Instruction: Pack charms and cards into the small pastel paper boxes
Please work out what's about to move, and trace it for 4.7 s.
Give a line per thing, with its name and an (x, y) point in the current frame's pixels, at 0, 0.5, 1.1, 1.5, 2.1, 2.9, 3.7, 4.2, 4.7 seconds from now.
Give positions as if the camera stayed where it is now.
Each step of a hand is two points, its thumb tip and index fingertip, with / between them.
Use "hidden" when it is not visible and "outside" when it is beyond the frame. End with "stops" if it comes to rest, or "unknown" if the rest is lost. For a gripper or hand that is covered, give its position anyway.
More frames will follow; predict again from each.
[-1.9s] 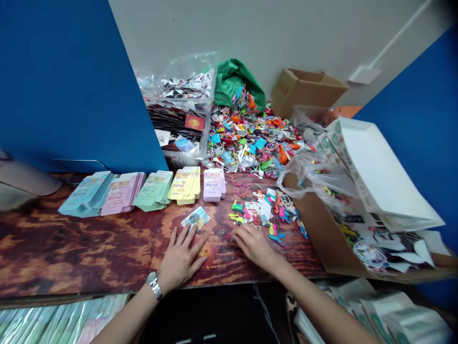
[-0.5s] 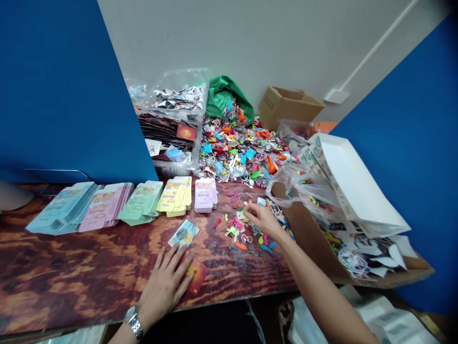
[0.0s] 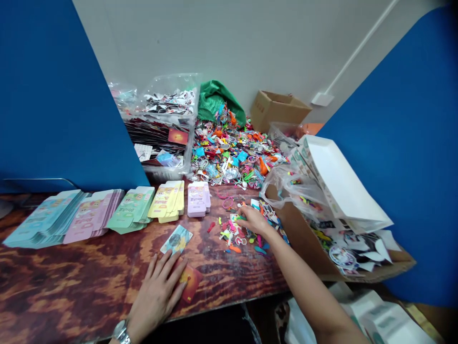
small heap of colorful charms: (244, 230) (245, 227) (248, 225) (251, 227) (255, 228) (251, 229) (268, 223) stops
right hand: (237, 221)/(239, 216) (253, 217)/(254, 216) (255, 230)/(250, 221) (251, 223)/(248, 213) (243, 204)/(245, 205) (254, 218)/(250, 215) (236, 205)/(234, 204) (230, 184)/(229, 181) (242, 217)/(243, 217)

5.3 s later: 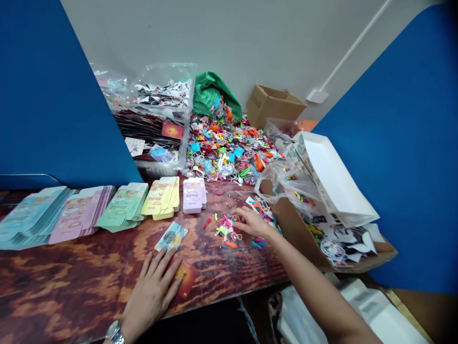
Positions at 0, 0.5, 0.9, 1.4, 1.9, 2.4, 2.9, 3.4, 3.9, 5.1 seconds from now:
right hand: (235, 223)/(231, 216) (230, 226)/(231, 223) (231, 226)/(232, 226) (239, 217)/(243, 222) (232, 225)/(237, 221) (230, 226)/(230, 221) (236, 222)/(235, 216) (237, 239)/(237, 238) (242, 227)/(241, 223) (227, 218)/(224, 219)

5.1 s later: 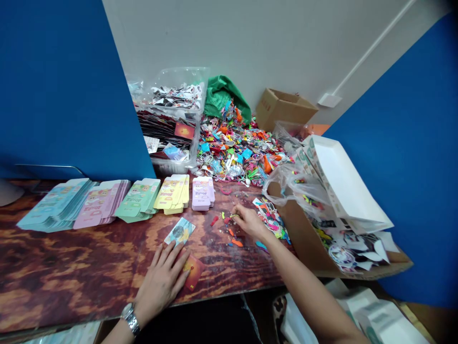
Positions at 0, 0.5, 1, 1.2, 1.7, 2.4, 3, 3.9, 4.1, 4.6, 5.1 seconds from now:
red card with gold emblem: (192, 272) (192, 272) (192, 272) (192, 272) (192, 272) (192, 272) (197, 261) (211, 251) (255, 203) (247, 187) (238, 196)
blue and yellow picture card: (180, 233) (180, 233) (180, 233) (180, 233) (175, 235) (166, 238) (166, 233) stops
left hand: (185, 270)/(190, 251) (185, 270)/(191, 251) (185, 269)/(190, 251) (181, 268)/(186, 250) (163, 248)/(168, 234) (179, 274)/(187, 254) (188, 271)/(193, 252) (200, 264)/(202, 257) (203, 255)/(207, 235) (200, 259)/(202, 244) (184, 252)/(188, 240)
right hand: (234, 217)/(232, 218) (225, 214)/(228, 218) (221, 220)/(219, 219) (258, 213)/(254, 213) (184, 276)/(192, 252) (200, 265)/(202, 251) (201, 269)/(205, 256) (207, 262)/(203, 252) (249, 211)/(244, 209) (248, 193)/(242, 189) (243, 205)/(233, 200)

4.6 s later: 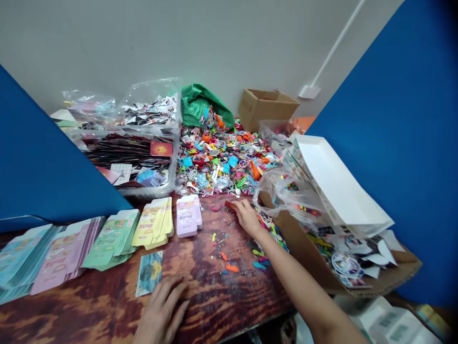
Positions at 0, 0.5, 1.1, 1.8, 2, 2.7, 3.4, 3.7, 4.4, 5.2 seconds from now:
red card with gold emblem: (231, 206) (223, 220) (218, 248) (208, 250) (211, 258) (186, 264) (203, 286) (202, 283) (237, 295) (253, 244)
blue and yellow picture card: (150, 273) (150, 273) (150, 271) (151, 268) (152, 267) (148, 274) (150, 290) (150, 289) (149, 294) (187, 268)
bunch of orange and mixed charm scraps: (225, 258) (225, 258) (227, 259) (226, 261) (226, 261) (229, 270) (219, 252) (220, 251) (224, 256) (223, 253)
left hand: (188, 303)/(190, 283) (168, 299)/(172, 282) (152, 279)/(137, 272) (154, 271)/(142, 265) (158, 272)/(141, 262) (150, 285)/(139, 271) (149, 295)/(139, 285) (149, 295)/(141, 284) (145, 299)/(144, 283) (185, 277)/(188, 264)
right hand: (237, 208)/(230, 203) (234, 221)/(223, 218) (232, 241)/(221, 241) (220, 238)/(212, 243) (223, 244)/(214, 248) (199, 248)/(192, 253) (213, 270)/(204, 272) (210, 272)/(206, 271) (241, 278)/(237, 284) (257, 238)/(253, 235)

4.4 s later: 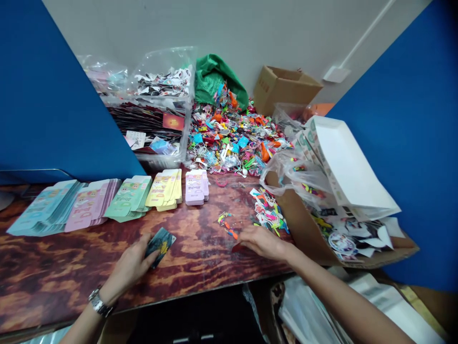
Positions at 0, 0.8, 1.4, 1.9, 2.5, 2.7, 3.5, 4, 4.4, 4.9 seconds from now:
red card with gold emblem: (240, 246) (256, 212) (260, 217) (274, 226) (270, 234) (266, 233) (255, 185) (253, 175) (243, 202) (242, 187)
blue and yellow picture card: (160, 247) (194, 230) (201, 227) (201, 227) (203, 225) (205, 222) (209, 224) stops
left hand: (157, 248)/(156, 238) (192, 235)/(195, 226) (200, 231)/(203, 219) (200, 230)/(203, 220) (201, 229)/(203, 218) (204, 227)/(205, 216) stops
right hand: (242, 242)/(238, 247) (260, 212)/(256, 210) (267, 217)/(261, 213) (277, 228)/(274, 225) (274, 234)/(273, 233) (270, 232)/(270, 233) (256, 188)/(254, 183) (253, 177)/(249, 175) (247, 198)/(243, 196) (246, 186)/(242, 183)

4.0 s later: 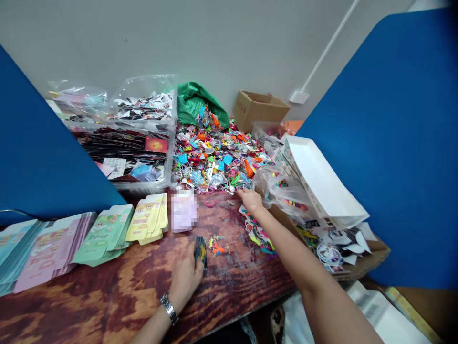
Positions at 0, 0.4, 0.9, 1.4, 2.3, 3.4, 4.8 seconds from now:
red card with gold emblem: (240, 192) (233, 223) (230, 206) (222, 230) (240, 242) (223, 248) outside
blue and yellow picture card: (200, 251) (200, 252) (200, 252) (204, 246) (205, 247) (213, 244) hidden
bunch of orange and mixed charm scraps: (218, 247) (218, 247) (218, 247) (219, 245) (220, 249) (220, 252) outside
right hand: (240, 195)/(236, 192) (237, 218)/(233, 215) (234, 205)/(230, 201) (228, 227)/(219, 221) (246, 242)/(241, 238) (222, 245)/(221, 244) outside

